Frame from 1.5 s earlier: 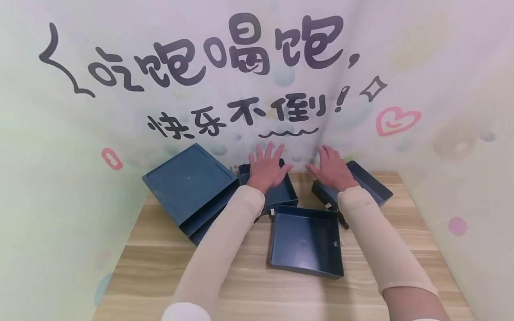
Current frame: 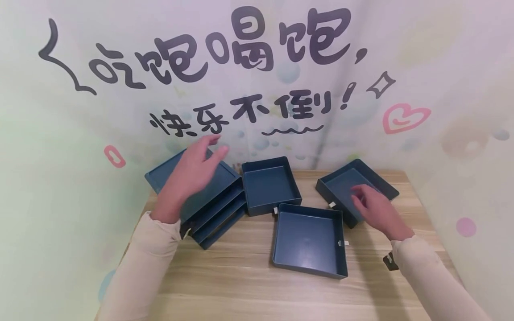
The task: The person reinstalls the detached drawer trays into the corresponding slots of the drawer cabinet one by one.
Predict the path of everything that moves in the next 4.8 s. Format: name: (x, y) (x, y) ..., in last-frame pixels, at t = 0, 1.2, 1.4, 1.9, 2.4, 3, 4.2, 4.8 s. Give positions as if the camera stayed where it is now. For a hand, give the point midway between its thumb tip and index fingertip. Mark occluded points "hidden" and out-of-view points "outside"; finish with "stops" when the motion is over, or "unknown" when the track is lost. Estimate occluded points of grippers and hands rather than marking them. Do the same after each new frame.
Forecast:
blue drawer tray with white tab: (309, 241) (309, 241) (309, 241) (309, 241) (310, 239) (308, 240) (300, 249) (297, 253)
left hand: (223, 140) (168, 160) (168, 161) (169, 164) (168, 165) (166, 168) stops
right hand: (351, 194) (354, 233) (350, 236) (346, 239) (342, 243) (342, 243) (333, 264) (332, 270)

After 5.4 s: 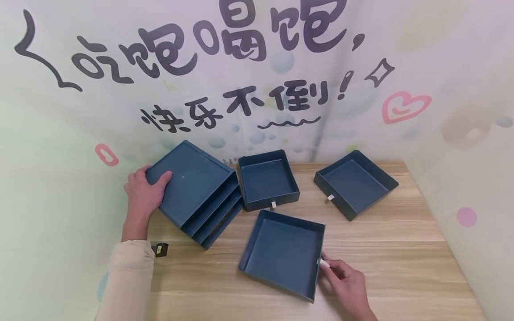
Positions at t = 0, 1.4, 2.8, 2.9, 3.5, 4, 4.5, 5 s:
blue drawer tray with white tab: (283, 255) (259, 254) (250, 248) (249, 248) (246, 246) (245, 248) (240, 243) (238, 239)
right hand: (320, 266) (293, 270) (280, 268) (279, 268) (276, 266) (275, 266) (270, 261) (268, 253)

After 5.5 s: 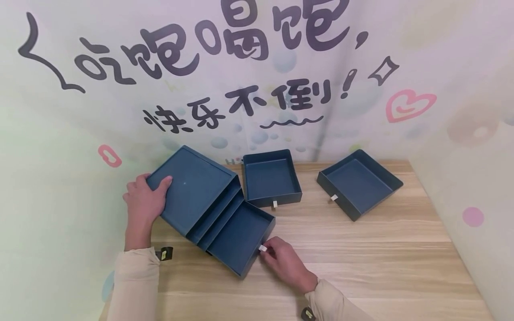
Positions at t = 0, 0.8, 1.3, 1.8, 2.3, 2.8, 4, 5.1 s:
blue drawer tray with white tab: (236, 237) (231, 235) (229, 232) (227, 230) (225, 229) (224, 227) (223, 225) (225, 223)
right hand: (262, 251) (253, 245) (247, 241) (243, 238) (239, 234) (235, 231) (232, 229) (269, 208)

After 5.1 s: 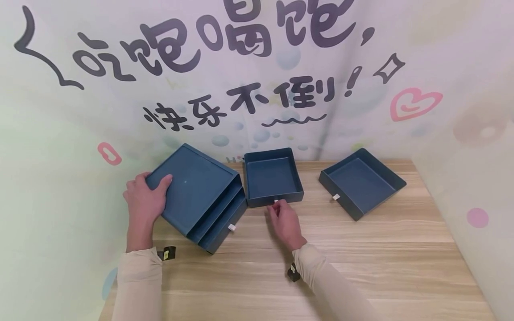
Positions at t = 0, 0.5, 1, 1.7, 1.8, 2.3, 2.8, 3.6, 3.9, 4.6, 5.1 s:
dark blue drawer cabinet: (195, 196) (195, 196) (195, 196) (195, 196) (195, 196) (196, 196) (196, 196) (198, 193) (200, 193) (203, 189) (204, 187)
blue drawer tray with white tab: (272, 177) (272, 177) (272, 177) (275, 180) (276, 181) (281, 183) (282, 184) (285, 182) (288, 181) (292, 180) (288, 186)
right hand: (270, 208) (276, 205) (275, 205) (281, 207) (283, 207) (291, 208) (297, 206) (304, 203) (310, 202) (319, 198) (320, 200)

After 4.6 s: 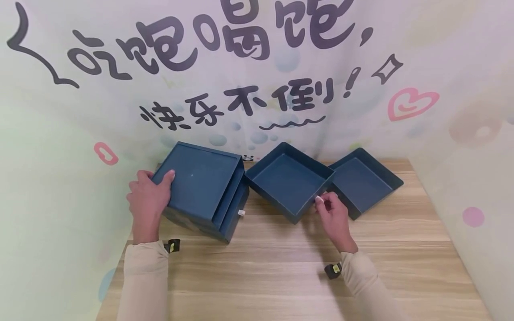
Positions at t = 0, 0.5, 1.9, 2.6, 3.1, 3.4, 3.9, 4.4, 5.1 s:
blue drawer tray with white tab: (289, 182) (285, 188) (276, 199) (271, 199) (271, 200) (270, 201) (263, 201) (261, 200) (255, 200)
right hand: (316, 200) (317, 202) (312, 206) (309, 205) (308, 206) (307, 206) (298, 206) (292, 203) (283, 202)

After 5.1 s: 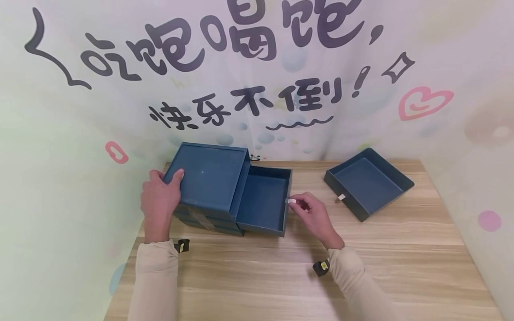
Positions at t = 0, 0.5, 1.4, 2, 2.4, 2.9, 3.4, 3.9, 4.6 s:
blue drawer tray with white tab: (261, 200) (259, 199) (255, 198) (252, 198) (250, 197) (248, 197) stops
right hand: (289, 202) (284, 202) (276, 201) (269, 201) (264, 200) (259, 199) (254, 199) (251, 198) (248, 198)

